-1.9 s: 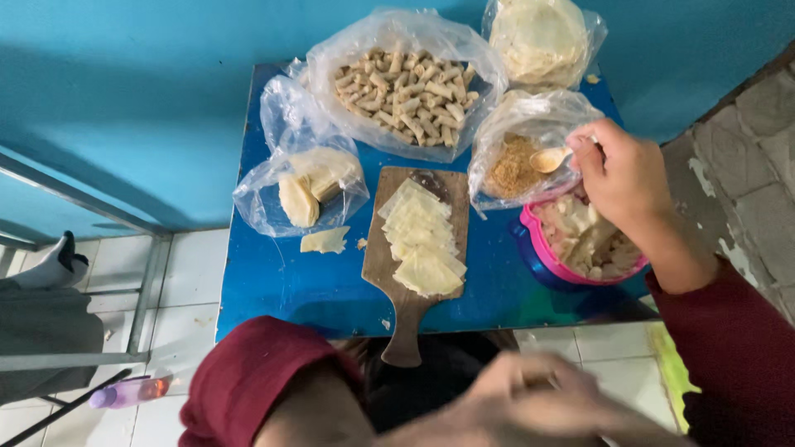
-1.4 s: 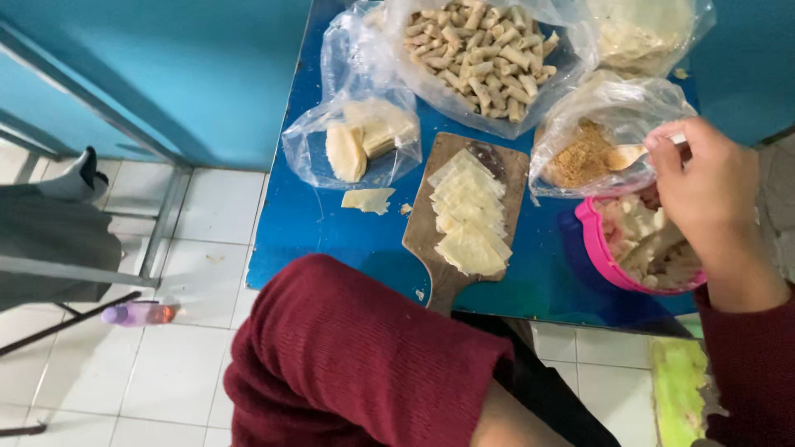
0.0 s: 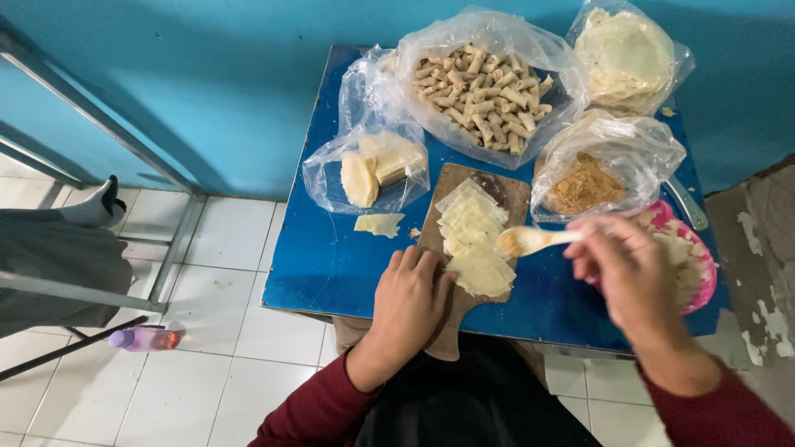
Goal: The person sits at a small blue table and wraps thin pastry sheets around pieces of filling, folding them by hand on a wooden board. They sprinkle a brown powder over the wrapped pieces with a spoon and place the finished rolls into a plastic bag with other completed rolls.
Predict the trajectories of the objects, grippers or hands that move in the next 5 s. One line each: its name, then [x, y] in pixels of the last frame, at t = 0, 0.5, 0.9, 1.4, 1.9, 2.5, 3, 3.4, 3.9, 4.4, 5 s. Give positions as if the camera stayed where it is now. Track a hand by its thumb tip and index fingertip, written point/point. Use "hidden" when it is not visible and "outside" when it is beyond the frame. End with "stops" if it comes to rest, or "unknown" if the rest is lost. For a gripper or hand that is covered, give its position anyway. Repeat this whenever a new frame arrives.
small cream plastic spoon: [537, 238] [499, 268] [502, 268] [505, 271] [553, 245] [601, 199] stops
left hand: [452, 274]/[441, 264] [450, 274]/[440, 269] [450, 276]/[443, 273] [455, 276]/[448, 273] [450, 273]/[442, 268] [453, 271]/[443, 268] [454, 276]/[449, 270] [467, 280]/[458, 273] [462, 277]/[469, 265] [466, 278]/[465, 253] [472, 282]/[471, 264]
right hand: [592, 231]/[578, 231] [537, 281]/[534, 272] [545, 281]/[540, 272] [552, 277]/[540, 271] [611, 253]/[600, 246] [599, 212]/[619, 184] [496, 290]/[510, 284] [497, 286]/[509, 278] [496, 279]/[504, 264] [486, 283]/[499, 267] [485, 281]/[496, 265]

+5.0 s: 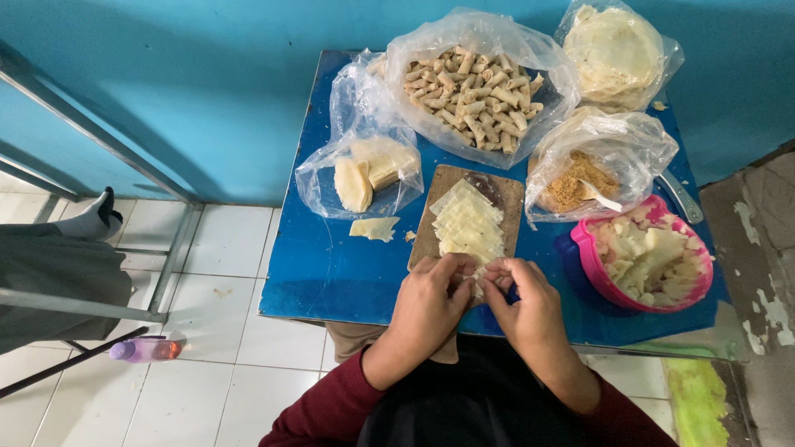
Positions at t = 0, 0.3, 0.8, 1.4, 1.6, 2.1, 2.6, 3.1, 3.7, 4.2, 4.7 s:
thin pastry wrapper: [478, 276] [479, 282] [480, 282] [480, 278] [480, 276] [478, 277] [478, 274] [479, 273] [475, 269] [466, 257] [457, 256]
left hand: [471, 283]/[469, 265] [470, 284]/[471, 276] [477, 301]/[470, 281] [471, 272]/[461, 268] [466, 273]/[463, 263] [467, 280]/[465, 272] [459, 279]/[465, 273] [463, 283]/[465, 268] [457, 277]/[462, 263] [457, 267]/[458, 248] [460, 266]/[455, 246]
right hand: [484, 281]/[494, 266] [487, 289]/[488, 276] [494, 282]/[495, 277] [488, 273]/[498, 270] [490, 272]/[490, 267] [487, 279]/[487, 273] [488, 276]/[489, 272] [489, 270]/[488, 268] [492, 268]/[485, 261] [486, 284]/[474, 257] [496, 246]/[484, 222]

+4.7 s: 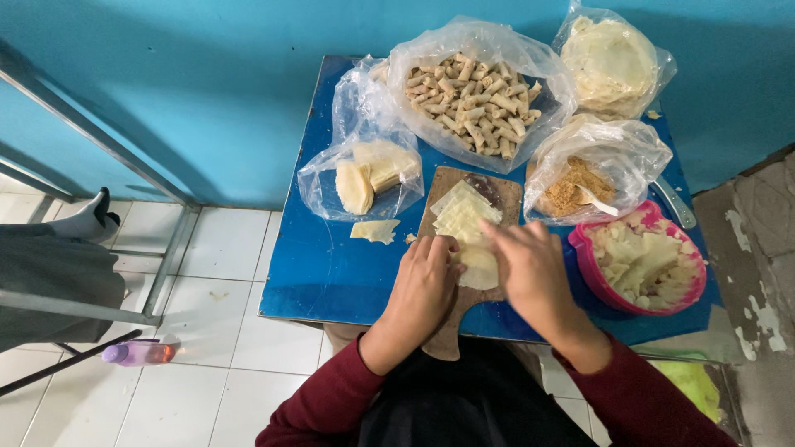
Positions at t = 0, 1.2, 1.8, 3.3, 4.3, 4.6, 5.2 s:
small cream plastic spoon: [596, 202] [596, 202] [604, 195] [525, 243] [582, 204] [601, 191] [601, 191]
thin pastry wrapper: [457, 258] [475, 274] [479, 202] hidden hidden hidden hidden
left hand: [460, 268]/[455, 248] [479, 282]/[481, 269] [481, 218]/[477, 198] [454, 269]/[443, 266] [471, 264]/[476, 240] [471, 271]/[477, 240] [471, 273]/[477, 247]
right hand: [495, 248]/[483, 225] [526, 272]/[527, 255] [591, 202]/[600, 181] [557, 231]/[542, 232] [560, 225]/[579, 194] [504, 272]/[509, 261] [496, 265]/[502, 250]

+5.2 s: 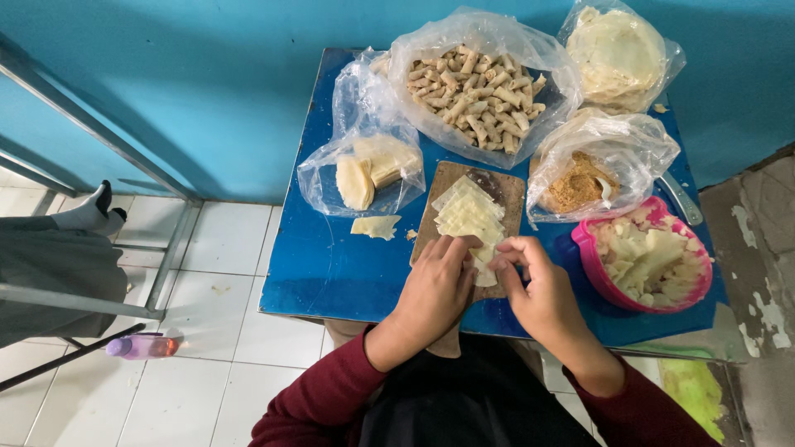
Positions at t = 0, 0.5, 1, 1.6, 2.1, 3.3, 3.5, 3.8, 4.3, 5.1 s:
left hand: [472, 273]/[479, 246] [471, 273]/[477, 256] [474, 282]/[477, 266] [473, 267]/[467, 260] [469, 265]/[468, 258] [471, 272]/[470, 261] [467, 259]/[462, 253] [467, 259]/[468, 252] [459, 262]/[465, 249] [456, 253]/[462, 242]
right hand: [498, 264]/[504, 248] [497, 285]/[494, 266] [490, 287]/[490, 270] [491, 271]/[499, 264] [491, 269]/[503, 249] [490, 269]/[488, 261] [490, 258]/[490, 253] [491, 257]/[487, 250] [490, 250]/[489, 246] [489, 247]/[485, 240]

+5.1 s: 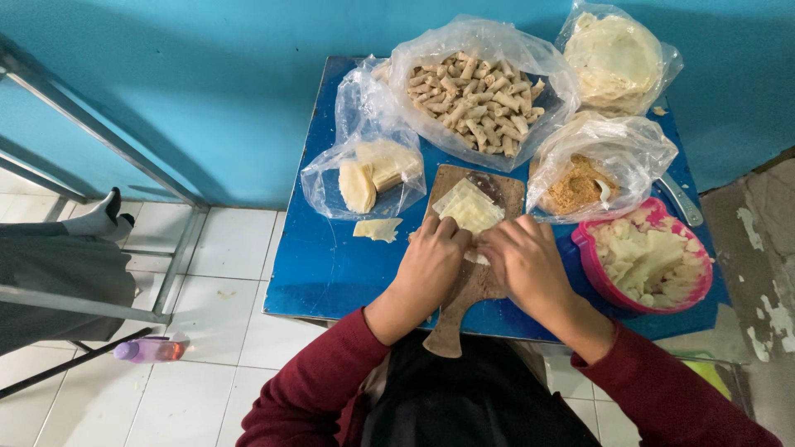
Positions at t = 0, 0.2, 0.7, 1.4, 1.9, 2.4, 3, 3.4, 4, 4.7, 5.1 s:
thin pastry wrapper: [476, 253] [476, 244] [471, 237] hidden hidden [502, 240] [473, 263] [468, 268] [460, 274] stops
left hand: [457, 254]/[462, 243] [457, 253]/[463, 240] [459, 252]/[459, 231] [495, 175]/[494, 172] [469, 114]/[466, 106] [495, 245]/[507, 220] [471, 273]/[469, 255] [461, 280]/[457, 259] [454, 291]/[441, 276] [457, 285]/[456, 278] [449, 277]/[450, 272]
right hand: [489, 248]/[485, 241] [490, 241]/[481, 233] [486, 233]/[475, 221] [551, 250]/[557, 217] [579, 265]/[586, 236] [520, 258]/[523, 234] [485, 274]/[487, 260] [478, 255]/[479, 248] [476, 281]/[480, 270] [476, 282]/[477, 277] [473, 273]/[473, 266]

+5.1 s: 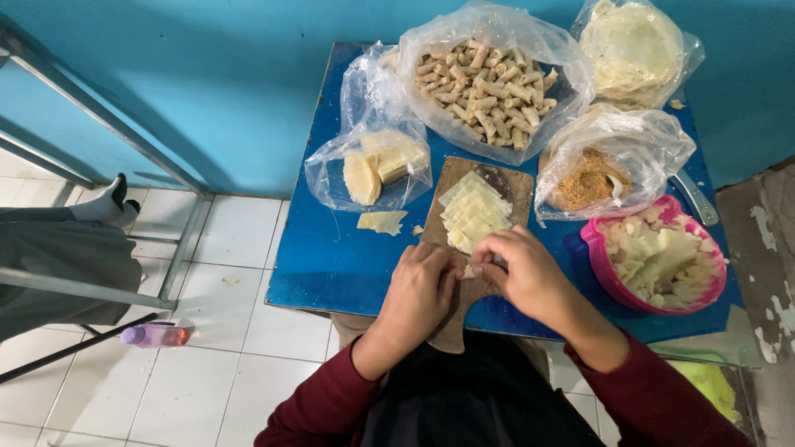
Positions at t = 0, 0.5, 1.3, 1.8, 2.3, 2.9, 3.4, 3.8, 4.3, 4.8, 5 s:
small cream plastic spoon: [616, 186] [616, 186] [616, 186] [616, 186] [616, 186] [616, 186] [613, 182] [624, 170] [643, 167] [539, 222] [510, 235]
thin pastry wrapper: [468, 269] [467, 265] [463, 267] [462, 265] [449, 255] hidden hidden hidden hidden hidden hidden
left hand: [454, 272]/[455, 266] [463, 280]/[457, 276] [460, 288]/[454, 282] [453, 279]/[452, 268] [446, 271]/[448, 244] [476, 242]/[479, 246] [465, 178]/[459, 173] [464, 241]/[445, 233] [470, 239]/[451, 235] [454, 246]/[452, 238] [454, 243]/[446, 236]
right hand: [478, 268]/[478, 261] [474, 275]/[476, 269] [473, 281]/[471, 270] [477, 274]/[468, 263] [480, 273]/[459, 241] [568, 239]/[576, 208] [600, 181]/[604, 169] [647, 155]/[641, 155] [694, 153]/[681, 153] [591, 211]/[575, 210] [549, 224]/[536, 221]

